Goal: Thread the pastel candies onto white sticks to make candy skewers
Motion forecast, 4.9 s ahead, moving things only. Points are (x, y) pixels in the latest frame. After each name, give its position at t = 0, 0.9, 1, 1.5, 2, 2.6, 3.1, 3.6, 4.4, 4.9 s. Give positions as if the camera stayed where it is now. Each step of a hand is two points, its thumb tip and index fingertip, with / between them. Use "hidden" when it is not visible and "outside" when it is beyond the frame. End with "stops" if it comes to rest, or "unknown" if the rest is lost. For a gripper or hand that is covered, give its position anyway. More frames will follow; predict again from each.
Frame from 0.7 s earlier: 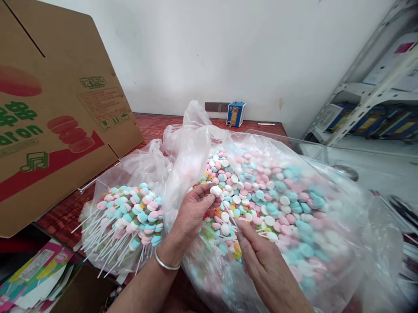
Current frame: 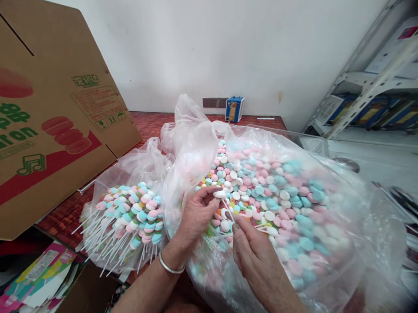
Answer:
white skewer stick: (231, 215) (222, 207) (221, 206) (217, 203) hidden hidden (221, 212) (250, 224) (309, 249) (297, 253)
white macaron candy: (219, 194) (222, 199) (221, 200) (212, 197) (210, 199) (207, 182) (216, 204) (254, 219) (305, 237) (291, 242)
green gummy ring: hidden hidden hidden (188, 186) (201, 196) hidden hidden hidden (303, 231) (287, 236)
left hand: (224, 196)/(223, 189) (191, 195)/(195, 191) (192, 195)/(195, 192) (192, 188)/(191, 188) (200, 198)/(202, 193) (187, 186)/(182, 178) (213, 187)/(214, 185) (263, 209)/(264, 210) (275, 204)/(274, 196) (283, 211)/(272, 203)
right hand: (231, 224)/(221, 218) (244, 212)/(234, 213) (242, 211)/(233, 213) (231, 211)/(226, 215) (224, 213)/(221, 215) (219, 195)/(215, 196) (223, 217)/(220, 228) (255, 226)/(247, 234) (309, 251)/(298, 263) (298, 256)/(294, 278)

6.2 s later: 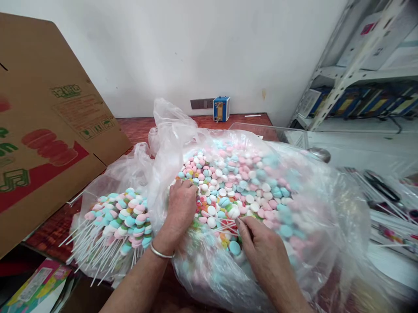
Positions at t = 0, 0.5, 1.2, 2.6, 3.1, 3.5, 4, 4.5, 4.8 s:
white skewer stick: (237, 220) (233, 216) (231, 218) (235, 216) (239, 221) (242, 225) (270, 205) (249, 197) (260, 201)
white macaron candy: (234, 213) (229, 210) (227, 212) (232, 211) (234, 214) (239, 218) (269, 197) (246, 190) (256, 192)
green gummy ring: (229, 208) (224, 206) (223, 207) (228, 205) (230, 208) (238, 213) (268, 191) (243, 186) (253, 187)
blue macaron candy: (225, 203) (220, 201) (218, 202) (223, 199) (226, 202) (238, 207) (266, 185) (241, 182) (251, 181)
yellow-green gummy ring: hidden hidden (210, 193) (217, 191) (222, 195) (241, 187) (263, 178) (238, 177) (248, 176)
blue and white macaron candy: hidden hidden hidden hidden hidden hidden hidden (230, 192) (225, 199)
left hand: (194, 192)/(197, 194) (205, 182)/(206, 185) (210, 192)/(211, 194) (219, 192)/(219, 191) (223, 188)/(227, 189) (239, 195)/(241, 199) (237, 190)/(248, 183) (229, 189)/(231, 187) (229, 200)/(226, 194)
right hand: (239, 220)/(239, 233) (234, 215)/(235, 228) (234, 218)/(230, 226) (237, 218)/(233, 230) (240, 226)/(231, 226) (243, 227)/(238, 241) (270, 204)/(260, 209) (249, 202)/(245, 201) (250, 202)/(249, 205)

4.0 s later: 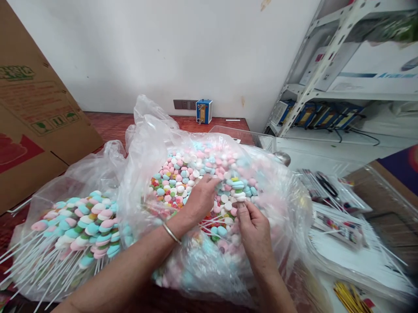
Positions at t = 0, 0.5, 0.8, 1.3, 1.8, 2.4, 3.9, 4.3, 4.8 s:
white skewer stick: (241, 203) (224, 197) (233, 201) (226, 208) (226, 203) (220, 220) (213, 229) (201, 229) (165, 241)
white macaron candy: (240, 197) (221, 190) (230, 193) (224, 199) (226, 194) (217, 214) (211, 222) (199, 222) (162, 234)
green gummy ring: (239, 191) (219, 187) (228, 187) (223, 193) (226, 188) (215, 206) (209, 215) (197, 214) hidden
blue macaron candy: (238, 185) (217, 183) (226, 182) (222, 186) (226, 181) (213, 199) (207, 208) (195, 208) (160, 221)
yellow-green gummy ring: (236, 179) (215, 179) (223, 177) (221, 179) (225, 174) (210, 192) (204, 202) (193, 201) hidden
blue and white macaron candy: hidden (206, 192) (199, 200) (213, 213) (211, 208) (200, 193) (203, 197) (193, 194) (149, 205)
left hand: (214, 191)/(223, 184) (205, 190)/(207, 188) (202, 201)/(201, 194) (212, 213)/(214, 205) (216, 215)/(213, 205) (204, 197)/(200, 189) (203, 203)/(206, 193) (193, 182)/(196, 191) (145, 198)/(156, 200)
right hand: (240, 203)/(232, 208) (224, 202)/(221, 201) (224, 201)/(223, 204) (216, 210)/(214, 212) (216, 203)/(213, 202) (215, 221)/(210, 233) (209, 226)/(201, 236) (201, 231)/(198, 244) (173, 247)/(175, 246)

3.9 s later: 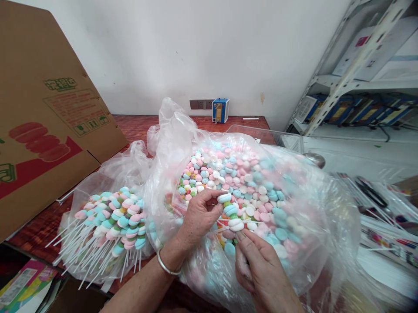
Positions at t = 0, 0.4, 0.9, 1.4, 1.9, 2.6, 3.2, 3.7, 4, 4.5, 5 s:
white skewer stick: (238, 233) (226, 232) (191, 241) hidden hidden hidden hidden hidden hidden hidden hidden
white macaron candy: (236, 225) (223, 224) (189, 233) hidden hidden hidden hidden hidden hidden hidden hidden
green gummy ring: (233, 217) (220, 216) hidden hidden hidden hidden hidden hidden hidden hidden hidden
blue macaron candy: (231, 210) (218, 209) (186, 220) hidden hidden hidden hidden hidden hidden hidden hidden
yellow-green gummy ring: (227, 204) (216, 202) hidden hidden hidden hidden hidden hidden hidden hidden hidden
blue and white macaron candy: (225, 198) (216, 195) (175, 203) hidden hidden hidden hidden hidden hidden hidden hidden
white skewer stick: hidden hidden hidden hidden hidden (277, 272) (247, 222) (228, 183) (242, 198) (237, 208) (229, 215)
pink and white macaron candy: hidden hidden hidden hidden hidden hidden (209, 206) (208, 202) (214, 202) (218, 206) (213, 200)
left hand: (225, 205)/(228, 194) (217, 183)/(219, 192) (174, 197)/(182, 199) (135, 195)/(131, 190) (191, 208)/(195, 199) (205, 201)/(211, 201) (210, 209)/(211, 204) (211, 199)/(212, 199) (215, 199)/(216, 194) (227, 210)/(226, 199) (218, 205)/(217, 191)
right hand: (235, 229)/(225, 238) (225, 234)/(221, 247) (199, 247)/(199, 246) (227, 260)/(225, 267) (228, 224)/(226, 228) (270, 233)/(266, 235) (250, 224)/(244, 226) (230, 186)/(228, 190) (229, 201)/(230, 212) (224, 207)/(223, 214) (231, 219)/(227, 211)

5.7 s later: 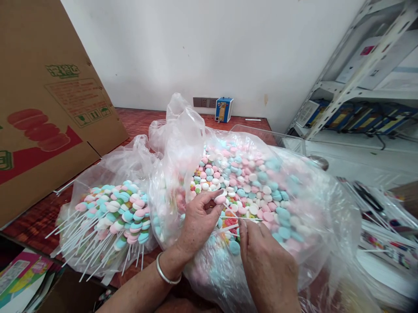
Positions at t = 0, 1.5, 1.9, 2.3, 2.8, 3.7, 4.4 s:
white skewer stick: (233, 214) (207, 259) (217, 244) (216, 228) (201, 218) (201, 220) hidden
pink and white macaron candy: (220, 199) (200, 253) (212, 239) (211, 223) (210, 224) (209, 225) (204, 229)
left hand: (224, 203)/(225, 191) (179, 217)/(186, 211) (185, 216)/(188, 214) (189, 213)/(192, 213) (189, 213)/(192, 216) (192, 220)/(196, 216) (192, 217)/(192, 222)
right hand: (242, 224)/(244, 231) (210, 256)/(210, 273) (220, 245)/(221, 260) (223, 234)/(222, 242) (220, 235)/(221, 243) (219, 235)/(219, 241) (215, 236)/(216, 244)

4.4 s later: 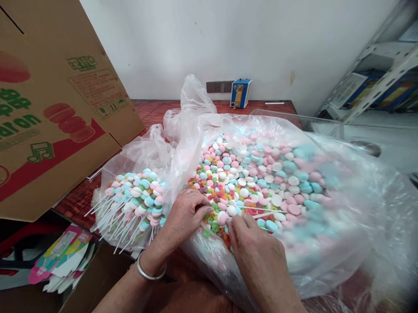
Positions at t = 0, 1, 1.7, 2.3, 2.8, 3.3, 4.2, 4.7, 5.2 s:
white skewer stick: hidden hidden (228, 222) (235, 203) (274, 188) (270, 190) (258, 208) (259, 214) (256, 211)
pink and white macaron candy: (223, 218) (220, 216) (224, 214) (250, 216) (271, 178) (265, 179) (255, 201) (256, 207) (253, 203)
yellow gummy ring: hidden hidden (217, 204) (245, 210) (269, 172) (263, 173) (250, 195) (252, 201) (250, 196)
left hand: (211, 206)/(211, 211) (205, 205)/(210, 205) (219, 205)/(219, 201) (253, 212)/(244, 209) (222, 177)/(230, 179) (246, 179)/(243, 176) (240, 177)/(237, 170) (244, 185)/(243, 173) (245, 188)/(250, 179)
right hand: (234, 225)/(236, 234) (235, 228)/(228, 229) (235, 225)/(225, 224) (252, 225)/(242, 231) (268, 188)/(262, 190) (257, 189)/(255, 188) (261, 214)/(254, 222) (260, 217)/(257, 232) (257, 213)/(250, 223)

